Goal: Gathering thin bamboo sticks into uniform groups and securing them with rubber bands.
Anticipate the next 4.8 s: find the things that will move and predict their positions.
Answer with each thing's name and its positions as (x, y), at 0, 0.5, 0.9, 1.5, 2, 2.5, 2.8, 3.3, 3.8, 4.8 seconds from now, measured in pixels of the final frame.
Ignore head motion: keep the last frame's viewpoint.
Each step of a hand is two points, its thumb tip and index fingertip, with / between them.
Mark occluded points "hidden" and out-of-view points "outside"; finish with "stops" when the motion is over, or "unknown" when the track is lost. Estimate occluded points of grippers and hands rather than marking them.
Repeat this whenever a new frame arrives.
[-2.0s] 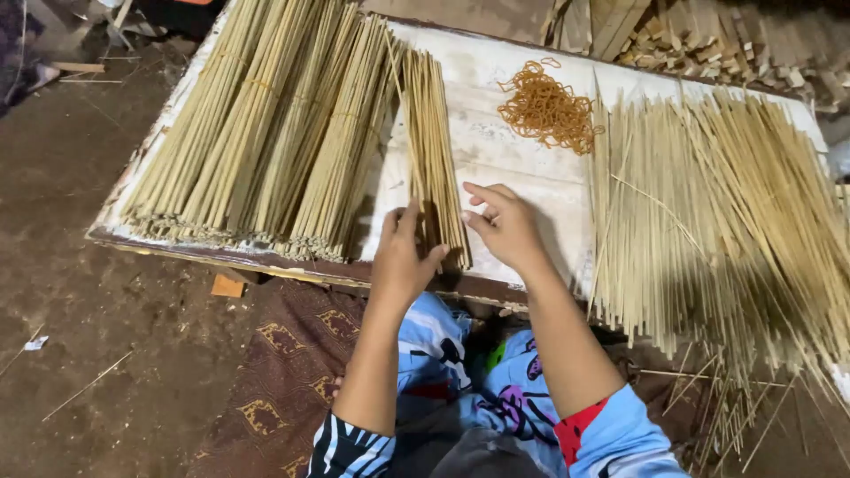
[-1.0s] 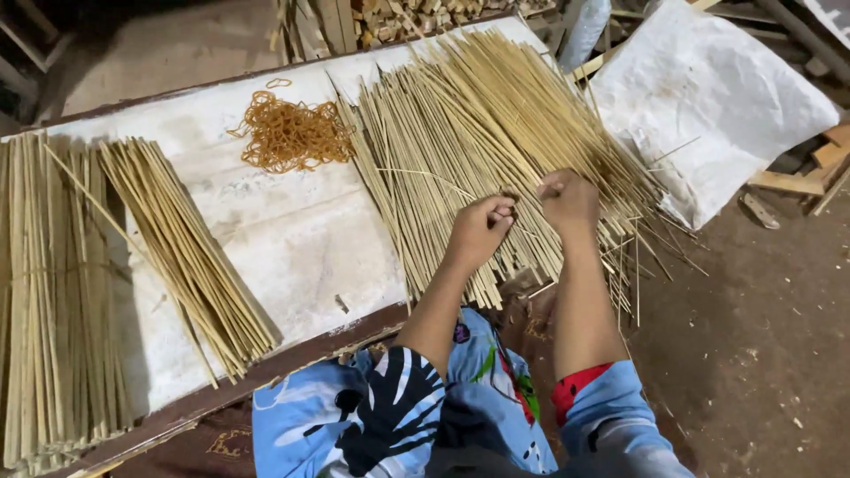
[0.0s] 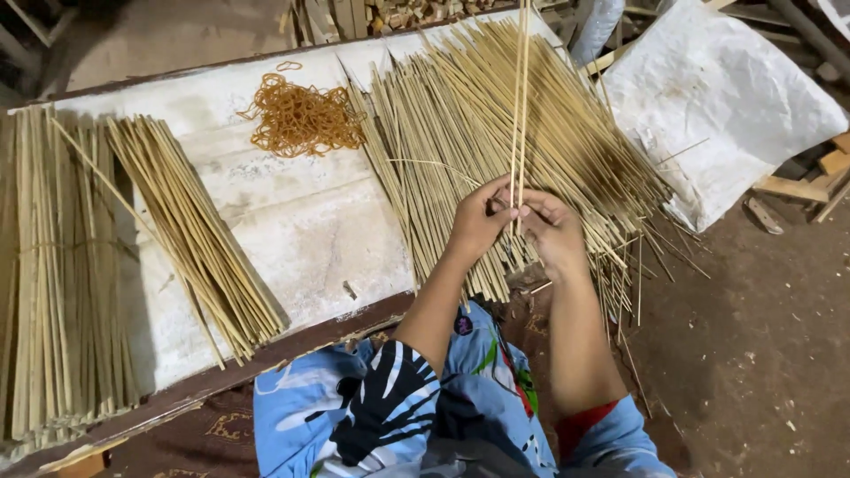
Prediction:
loose bundle of bamboo sticks: (194, 235) (194, 235) (194, 235) (180, 225) (197, 224) (197, 224) (197, 224) (197, 224) (197, 224) (176, 228)
pair of thin bamboo sticks: (519, 113) (317, 165) (158, 252) hidden hidden hidden hidden hidden hidden hidden
pair of thin bamboo sticks: hidden hidden hidden hidden hidden hidden hidden (590, 107) (506, 109) hidden
left hand: (514, 211)/(509, 177) (350, 264)/(326, 226) (223, 338)/(192, 316) (269, 351)/(217, 294) (279, 314)/(200, 269) (518, 221)/(515, 200) (515, 204)/(519, 192) (532, 210)/(523, 185) (486, 206)/(478, 168) (281, 329)/(180, 268)
right hand: (523, 207)/(522, 193) (383, 261)/(369, 228) (255, 313)/(228, 283) (249, 315)/(233, 286) (384, 226)/(379, 200) (555, 187)/(557, 181) (559, 189)/(552, 185) (544, 163)/(550, 158) (516, 176)/(522, 162) (223, 274)/(215, 246)

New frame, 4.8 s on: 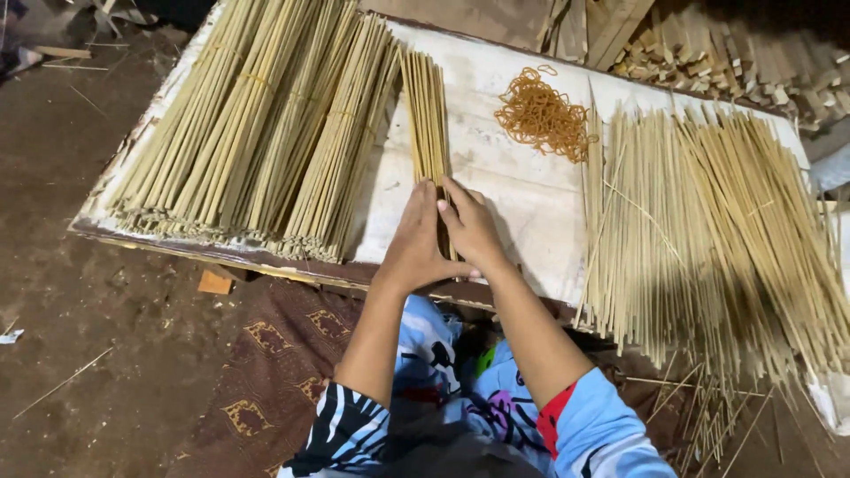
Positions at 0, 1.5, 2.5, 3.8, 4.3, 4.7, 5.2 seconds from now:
loose bundle of bamboo sticks: (430, 153) (474, 164) (474, 164) (440, 153) stops
left hand: (482, 274)/(430, 184) (722, 278)/(731, 263) (689, 239)/(680, 209) (461, 190)/(437, 155) (666, 242)/(664, 215) (722, 270)/(729, 258) (730, 271)/(732, 258)
right hand: (443, 206)/(444, 182) (754, 296)/(747, 289) (672, 298)/(696, 252) (471, 210)/(472, 182) (750, 261)/(774, 251) (745, 275)/(753, 272) (778, 259)/(768, 256)

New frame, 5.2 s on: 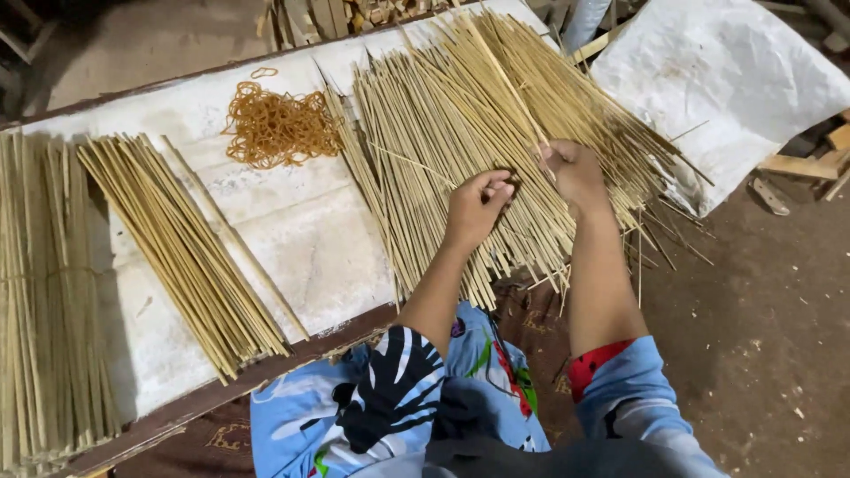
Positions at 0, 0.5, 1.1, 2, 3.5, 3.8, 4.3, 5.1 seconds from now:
pair of thin bamboo sticks: (505, 86) (456, 105) (340, 160) hidden hidden hidden hidden hidden
pair of thin bamboo sticks: hidden hidden hidden hidden hidden (497, 91) (496, 96) (352, 152)
left hand: (509, 191)/(506, 176) (490, 163)/(478, 156) (362, 192)/(330, 169) (264, 393)/(176, 294) (494, 197)/(495, 177) (492, 198)/(494, 179) (489, 194)/(485, 170) (476, 189)/(458, 151)
right hand: (545, 150)/(539, 150) (506, 200)/(501, 187) (407, 267)/(395, 217) (252, 279)/(221, 249) (524, 173)/(522, 166) (519, 165)/(519, 157) (501, 183)/(505, 178) (465, 138)/(458, 143)

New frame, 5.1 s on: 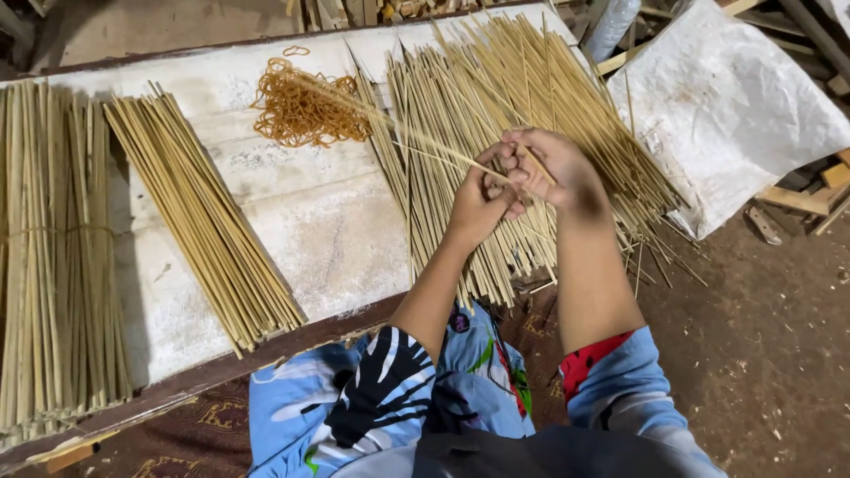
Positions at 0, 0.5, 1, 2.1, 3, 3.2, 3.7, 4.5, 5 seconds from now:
pair of thin bamboo sticks: (412, 133) (463, 113) (232, 228) (243, 199) (243, 199) (243, 199) (243, 199) hidden hidden
pair of thin bamboo sticks: hidden hidden hidden hidden (527, 98) (533, 103) (451, 131) hidden hidden
left hand: (515, 186)/(499, 147) (474, 153)/(478, 155) (296, 282)/(225, 241) (432, 265)/(403, 213) (527, 200)/(521, 182) (549, 215)/(540, 182) (457, 175)/(456, 160) (291, 295)/(213, 239) (313, 332)/(208, 250)
right hand: (515, 133)/(507, 138) (494, 204)/(495, 186) (313, 275)/(296, 244) (426, 217)/(423, 195) (543, 168)/(543, 160) (541, 158)/(545, 148) (468, 206)/(474, 171) (241, 282)/(225, 234) (273, 265)/(257, 216)

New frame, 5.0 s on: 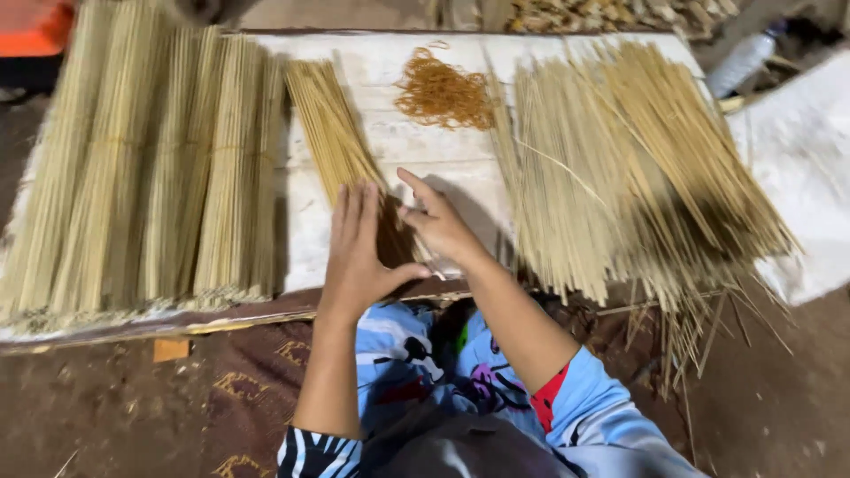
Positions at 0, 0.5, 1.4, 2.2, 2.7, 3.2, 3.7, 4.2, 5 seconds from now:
pair of thin bamboo sticks: hidden hidden (608, 130) (625, 140) (722, 122) (840, 128) (781, 136) (470, 137) hidden
left hand: (436, 276)/(372, 183) (591, 211)/(594, 191) (601, 212)/(610, 197) (608, 214)/(613, 201) (614, 217)/(615, 219) (619, 226)/(622, 211) (625, 222)/(628, 200) (443, 195)/(432, 175) (342, 151)/(342, 165)
right hand: (403, 213)/(400, 169) (626, 194)/(636, 190) (611, 226)/(617, 220) (658, 210)/(645, 207) (681, 204)/(681, 195) (698, 188)/(701, 180) (692, 160)/(687, 162) (475, 207)/(468, 181) (386, 193)/(391, 178)

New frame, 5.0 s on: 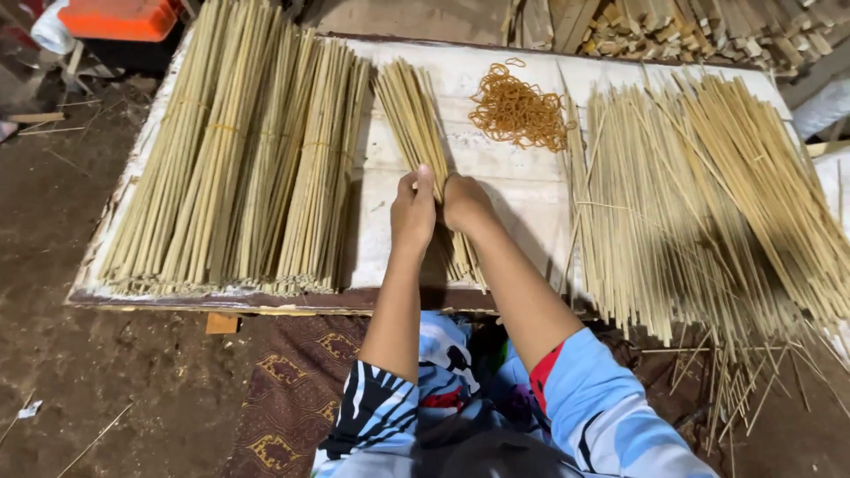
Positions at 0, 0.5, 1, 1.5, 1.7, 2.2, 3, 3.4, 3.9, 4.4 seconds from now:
loose bundle of bamboo sticks: (428, 170) (423, 170) (420, 170) (409, 176) (411, 176) (413, 173) (419, 157) (424, 124) (446, 127) (464, 123)
left hand: (423, 165)/(416, 177) (406, 168)/(399, 170) (430, 171)/(407, 172) (409, 185)/(393, 160) (407, 182)/(396, 166) (419, 166)/(384, 147) (440, 140)/(394, 133) (439, 92)/(393, 42) (485, 134)/(445, 70) (515, 171)/(491, 104)
right hand: (450, 208)/(456, 193) (432, 194)/(441, 184) (429, 198)/(437, 191) (425, 237)/(424, 179) (427, 235)/(426, 174) (435, 235)/(430, 163) (426, 213)/(442, 163) (401, 173)/(458, 102) (422, 207)/(448, 159) (420, 210)/(432, 188)

